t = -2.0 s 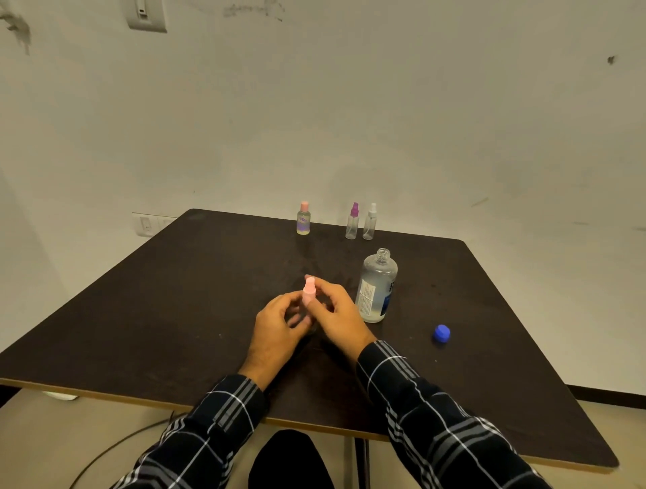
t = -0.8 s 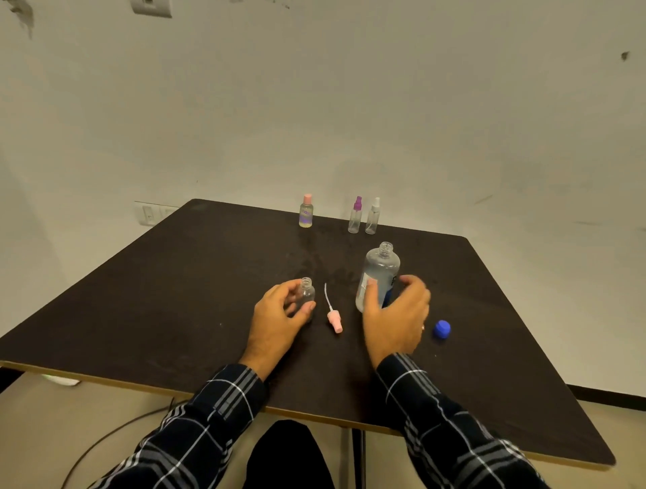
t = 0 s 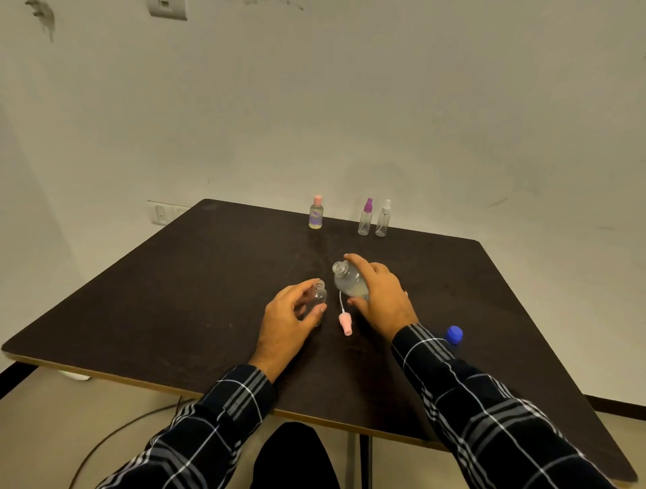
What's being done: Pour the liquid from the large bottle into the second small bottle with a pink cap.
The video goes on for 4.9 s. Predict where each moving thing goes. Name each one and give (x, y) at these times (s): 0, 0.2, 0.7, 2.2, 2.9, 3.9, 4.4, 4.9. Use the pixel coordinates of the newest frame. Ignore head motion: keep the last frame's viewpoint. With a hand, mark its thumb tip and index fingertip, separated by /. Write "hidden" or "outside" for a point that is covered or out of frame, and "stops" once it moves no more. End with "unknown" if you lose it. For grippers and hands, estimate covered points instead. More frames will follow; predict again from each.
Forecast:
right hand: (349, 300)/(349, 254) (349, 304)/(339, 263) (348, 297)/(336, 259) (358, 288)/(331, 252) stops

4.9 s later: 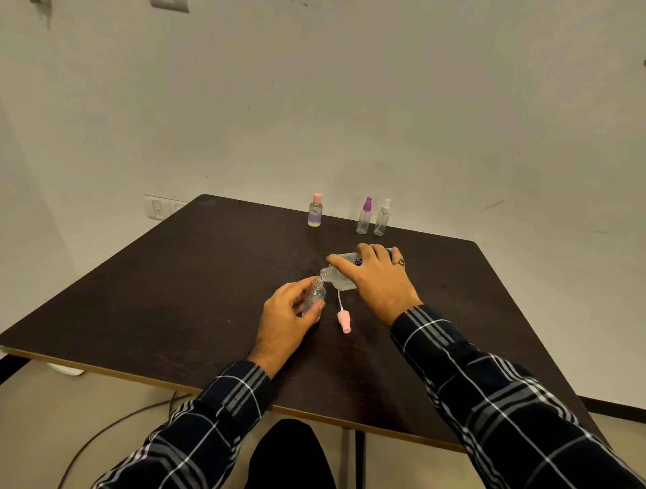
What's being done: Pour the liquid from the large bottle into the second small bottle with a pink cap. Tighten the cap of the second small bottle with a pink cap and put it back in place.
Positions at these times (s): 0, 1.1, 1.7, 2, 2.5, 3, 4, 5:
pink spray cap with tube: (344, 321) (344, 321) (344, 321) (344, 321) (344, 321) (341, 316) (366, 269) (338, 269)
large clear labelled bottle: (351, 271) (350, 271) (350, 271) (348, 275) (378, 280) (388, 278) stops
right hand: (358, 285)/(330, 248) (358, 282)/(331, 247) (358, 282)/(330, 248) (348, 291)/(340, 247) (364, 282)/(391, 247) (344, 302)/(360, 313) (372, 274)/(368, 261) (343, 266)/(339, 262)

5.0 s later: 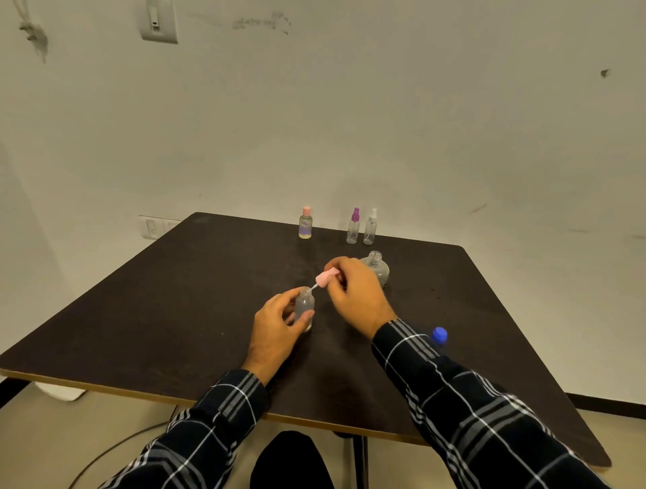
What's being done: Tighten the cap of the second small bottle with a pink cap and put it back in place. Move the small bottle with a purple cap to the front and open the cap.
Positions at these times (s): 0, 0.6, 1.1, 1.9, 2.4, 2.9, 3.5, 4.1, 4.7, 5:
small clear bottle for the pink spray cap: (305, 305) (304, 308) (303, 309) (303, 310) (303, 310) (306, 309) (331, 248) (335, 228) stops
pink spray cap with tube: (325, 277) (308, 283) (307, 284) (305, 288) (305, 287) (306, 288) (332, 231) (336, 213) stops
large clear labelled bottle: (373, 277) (373, 277) (373, 277) (373, 277) (373, 277) (369, 286) (375, 269) (374, 259) stops
left hand: (309, 315)/(304, 287) (309, 314)/(301, 288) (308, 314)/(303, 289) (308, 314)/(301, 287) (308, 312)/(302, 287) (311, 315)/(303, 292) (336, 249)/(328, 234) (338, 228)/(332, 221) (349, 220)/(349, 196) (353, 222)/(355, 203)
right hand: (330, 274)/(326, 271) (301, 285)/(315, 287) (296, 288)/(313, 287) (302, 294)/(305, 282) (302, 292)/(303, 286) (354, 301)/(396, 282) (360, 291)/(385, 279) (360, 281)/(383, 271) stops

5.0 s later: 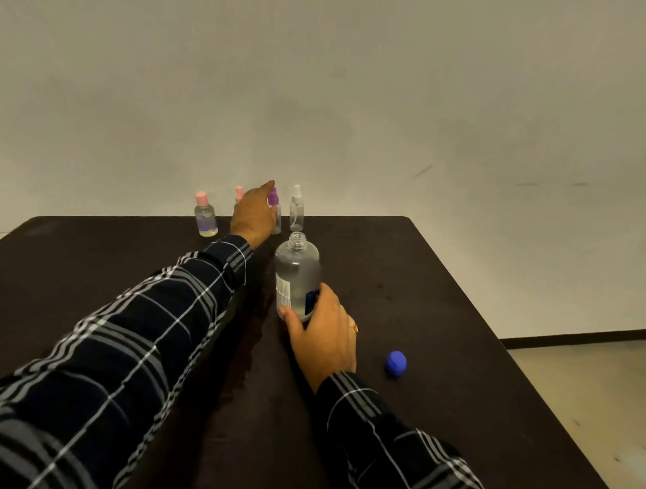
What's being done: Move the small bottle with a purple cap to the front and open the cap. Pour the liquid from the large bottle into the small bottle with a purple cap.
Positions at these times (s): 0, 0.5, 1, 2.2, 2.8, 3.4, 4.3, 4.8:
large clear labelled bottle: (298, 277) (295, 278) (298, 299) (295, 317) (295, 317) (295, 317) (295, 317) (295, 309)
small clear bottle for the purple spray cap: (276, 220) (277, 226) (200, 320) (212, 378) (211, 377) (211, 365) stops
purple spray cap with tube: (274, 197) (274, 200) (191, 277) (200, 348) (199, 348) (207, 331) (250, 381) (241, 395)
left hand: (270, 207)/(269, 179) (278, 201)/(270, 192) (201, 283)/(197, 256) (212, 379)/(205, 355) (210, 380)/(205, 357) (215, 378)/(207, 351) (221, 376)/(209, 350) (219, 375)/(207, 347)
right hand: (284, 304)/(318, 279) (281, 304)/(316, 278) (282, 331)/(317, 299) (196, 360)/(212, 320) (189, 355)/(212, 336) (209, 335)/(212, 310) (246, 369)/(264, 371) (266, 329)/(312, 273)

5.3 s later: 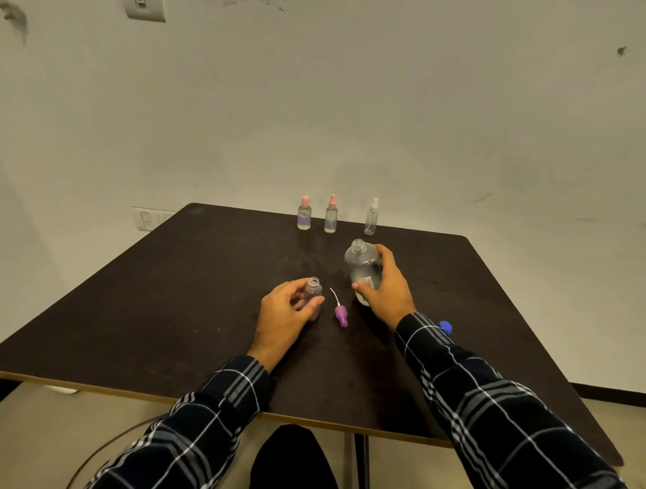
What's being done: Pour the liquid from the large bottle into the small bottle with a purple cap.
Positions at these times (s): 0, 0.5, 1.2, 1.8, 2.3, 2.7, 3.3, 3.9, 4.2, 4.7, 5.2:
large clear labelled bottle: (364, 271) (347, 277) (343, 275) (344, 271) stops
right hand: (354, 286)/(370, 248) (349, 297)/(346, 256) (350, 292)/(342, 253) (354, 286)/(338, 249) (357, 280)/(339, 247) stops

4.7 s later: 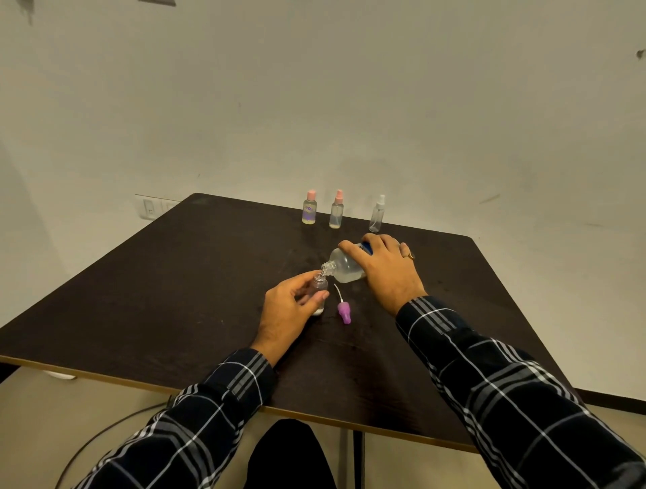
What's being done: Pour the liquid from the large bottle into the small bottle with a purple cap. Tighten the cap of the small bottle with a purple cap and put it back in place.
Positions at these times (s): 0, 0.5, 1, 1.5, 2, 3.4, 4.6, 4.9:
large clear labelled bottle: (350, 263) (351, 263) (351, 263) (351, 263) (350, 263) (350, 263) (373, 273) (375, 268)
right hand: (365, 274)/(344, 239) (368, 275)/(344, 239) (369, 274)/(345, 239) (367, 273)/(344, 239) (367, 273)/(343, 239) (367, 274)/(343, 239) (370, 271)/(390, 272) (335, 306)/(353, 310)

